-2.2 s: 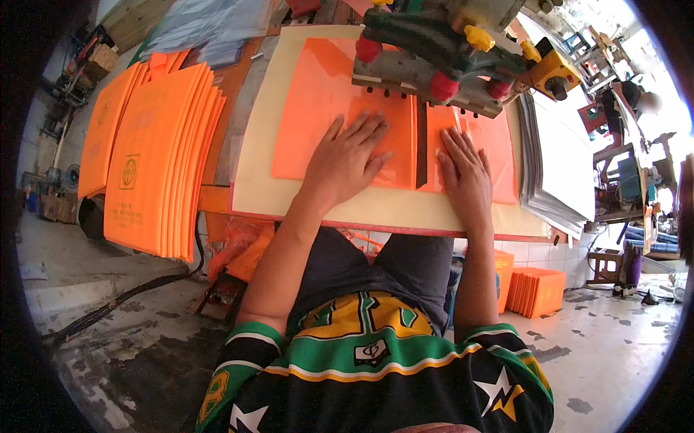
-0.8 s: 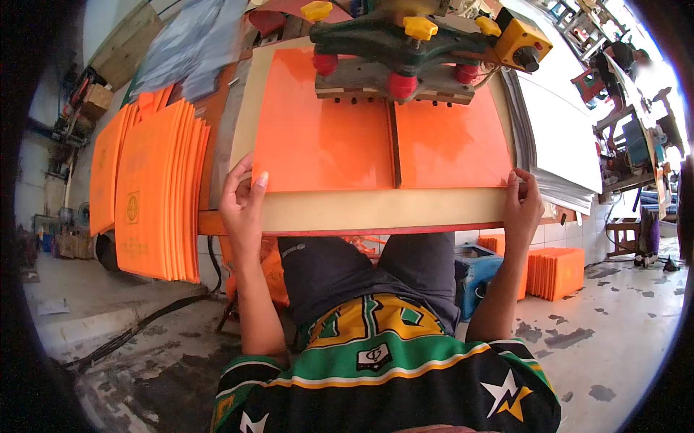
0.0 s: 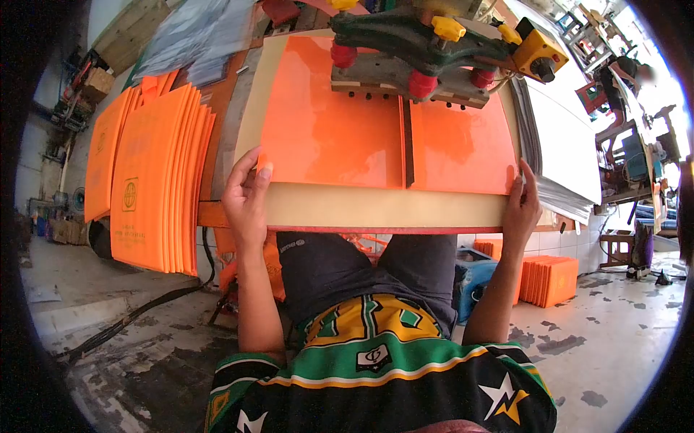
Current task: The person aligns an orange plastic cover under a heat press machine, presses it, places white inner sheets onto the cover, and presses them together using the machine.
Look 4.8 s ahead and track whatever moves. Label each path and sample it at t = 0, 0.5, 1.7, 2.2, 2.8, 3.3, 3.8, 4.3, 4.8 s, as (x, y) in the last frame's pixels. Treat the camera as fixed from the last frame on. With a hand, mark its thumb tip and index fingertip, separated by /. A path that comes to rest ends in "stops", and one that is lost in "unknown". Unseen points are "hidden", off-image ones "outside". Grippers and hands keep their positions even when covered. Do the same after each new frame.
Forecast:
orange plastic cover: (393, 121) (392, 122) (385, 119) (374, 122) (383, 122) (377, 118) (377, 116) (375, 115) (377, 121)
left hand: (265, 166)/(257, 147) (266, 166)/(258, 148) (271, 167)/(266, 150) (280, 178)/(276, 151) (267, 190)/(274, 163) (262, 171)/(272, 144) (259, 174)/(271, 147) (261, 173)/(272, 151) (269, 173)/(272, 150)
right hand: (520, 178)/(521, 165) (518, 177)/(518, 167) (516, 173)/(518, 164) (519, 178)/(521, 168) (527, 187)/(529, 182) (522, 182)/(524, 175) (520, 182)/(522, 176) (521, 181)/(522, 178) (521, 174)/(522, 169)

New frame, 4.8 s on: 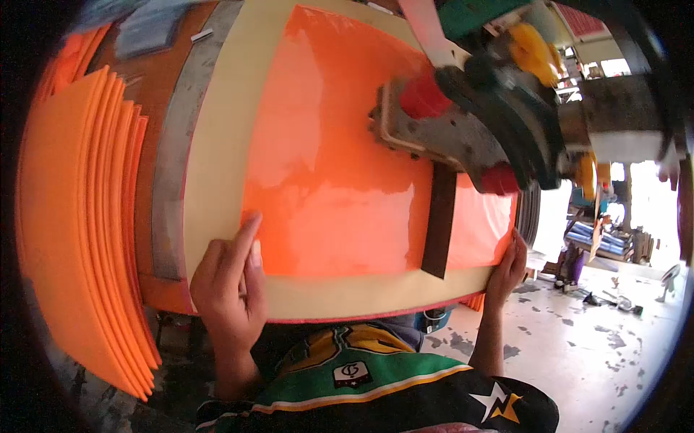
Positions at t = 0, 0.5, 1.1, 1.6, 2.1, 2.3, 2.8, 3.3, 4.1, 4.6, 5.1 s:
orange plastic cover: (403, 175) (438, 204) (423, 185) stops
left hand: (249, 249)/(254, 214) (252, 246)/(247, 214) (400, 228)/(397, 178) (402, 231)/(400, 183) (404, 233)/(402, 185) (405, 232)/(403, 183) (401, 229)/(401, 184) (403, 232)/(404, 185) (403, 231)/(403, 186) stops
right hand: (515, 243)/(513, 232) (519, 250)/(523, 238) (459, 234)/(479, 202) (460, 234)/(478, 201) unknown

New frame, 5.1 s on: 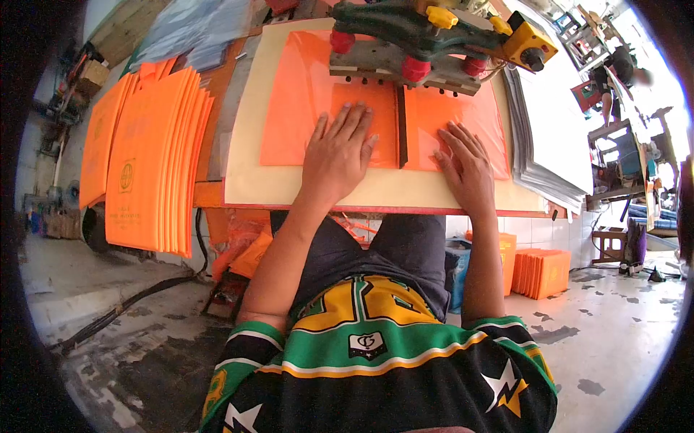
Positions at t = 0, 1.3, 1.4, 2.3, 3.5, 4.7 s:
right hand: (437, 153)/(444, 132) (436, 153)/(442, 130) (436, 154)/(442, 130) (436, 154)/(442, 130) (437, 153)/(442, 130) (449, 144)/(458, 125)

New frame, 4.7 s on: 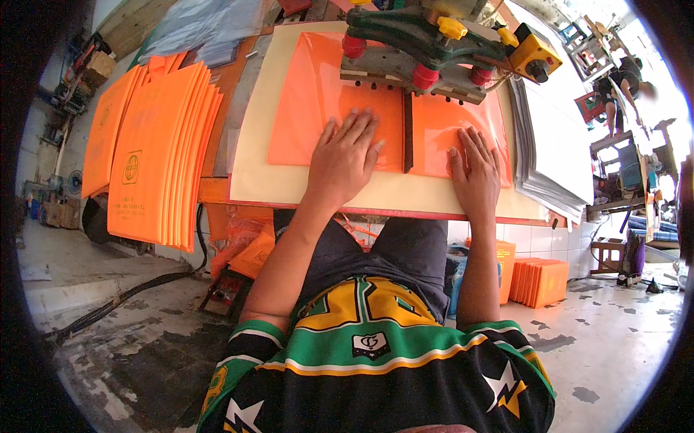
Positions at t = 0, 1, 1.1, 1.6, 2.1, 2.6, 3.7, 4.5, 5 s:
left hand: (378, 144)/(373, 118) (382, 161)/(365, 172) (380, 156)/(363, 170) (374, 144)/(370, 142) (374, 152)/(370, 147) (375, 152)/(371, 146) (371, 181)/(373, 163) (364, 177)/(361, 170) (361, 176)/(358, 171)
right hand: (454, 151)/(463, 132) (439, 175)/(437, 164) (439, 176)/(438, 163) (443, 166)/(444, 157) (445, 163)/(444, 156) (446, 161)/(445, 154) (446, 190)/(448, 168) (450, 190)/(450, 172) (453, 189)/(451, 169)

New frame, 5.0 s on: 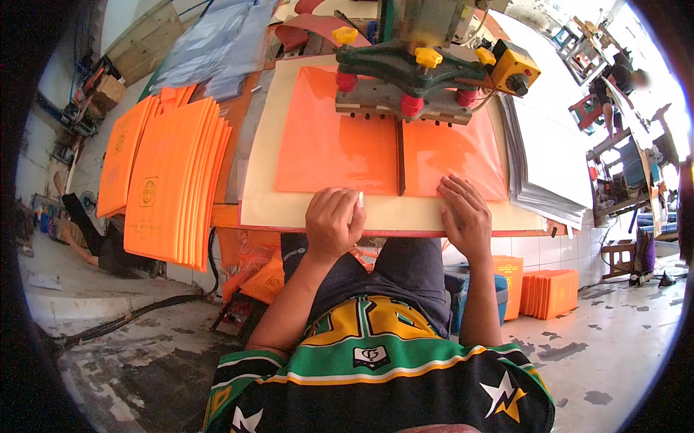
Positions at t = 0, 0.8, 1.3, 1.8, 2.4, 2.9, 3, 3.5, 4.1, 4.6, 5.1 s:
left hand: (358, 200)/(355, 196) (364, 198)/(360, 190) (362, 195)/(359, 187) (360, 194)/(358, 189) (377, 206)/(379, 187) (379, 204)/(379, 188) (378, 204)/(378, 188) (377, 203)/(378, 188) (374, 205)/(376, 191) (373, 206)/(373, 190) (373, 199)/(370, 169)
right hand: (446, 207)/(443, 189) (447, 203)/(443, 189) (446, 202)/(443, 190) (447, 202)/(443, 189) (447, 201)/(443, 189) (445, 198)/(442, 187) (446, 198)/(443, 187) (447, 197)/(443, 188) (447, 198)/(443, 187) (447, 198)/(444, 188) (437, 202)/(441, 174)

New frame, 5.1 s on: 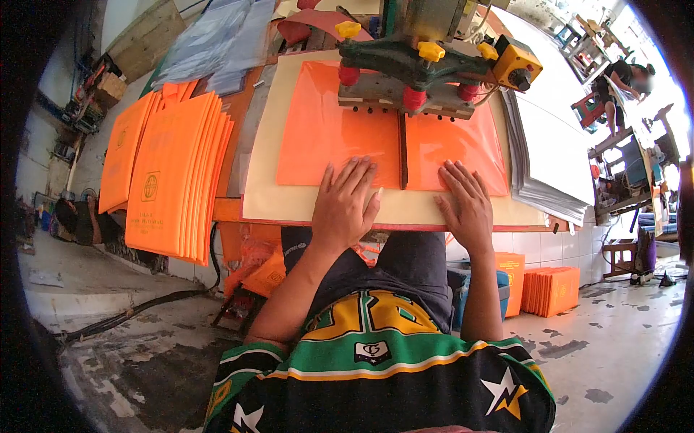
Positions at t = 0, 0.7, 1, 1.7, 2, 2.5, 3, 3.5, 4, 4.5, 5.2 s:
left hand: (376, 193)/(372, 163) (371, 190)/(362, 167) (365, 195)/(362, 190) (363, 198)/(359, 198) (364, 197)/(361, 196) (366, 197)/(362, 197) (371, 196)/(367, 188) (362, 195)/(360, 189) stops
right hand: (439, 196)/(444, 168) (447, 191)/(453, 175) (451, 192)/(452, 184) (455, 194)/(456, 190) (453, 195)/(455, 193) (450, 196)/(453, 194) (451, 193)/(452, 189) stops

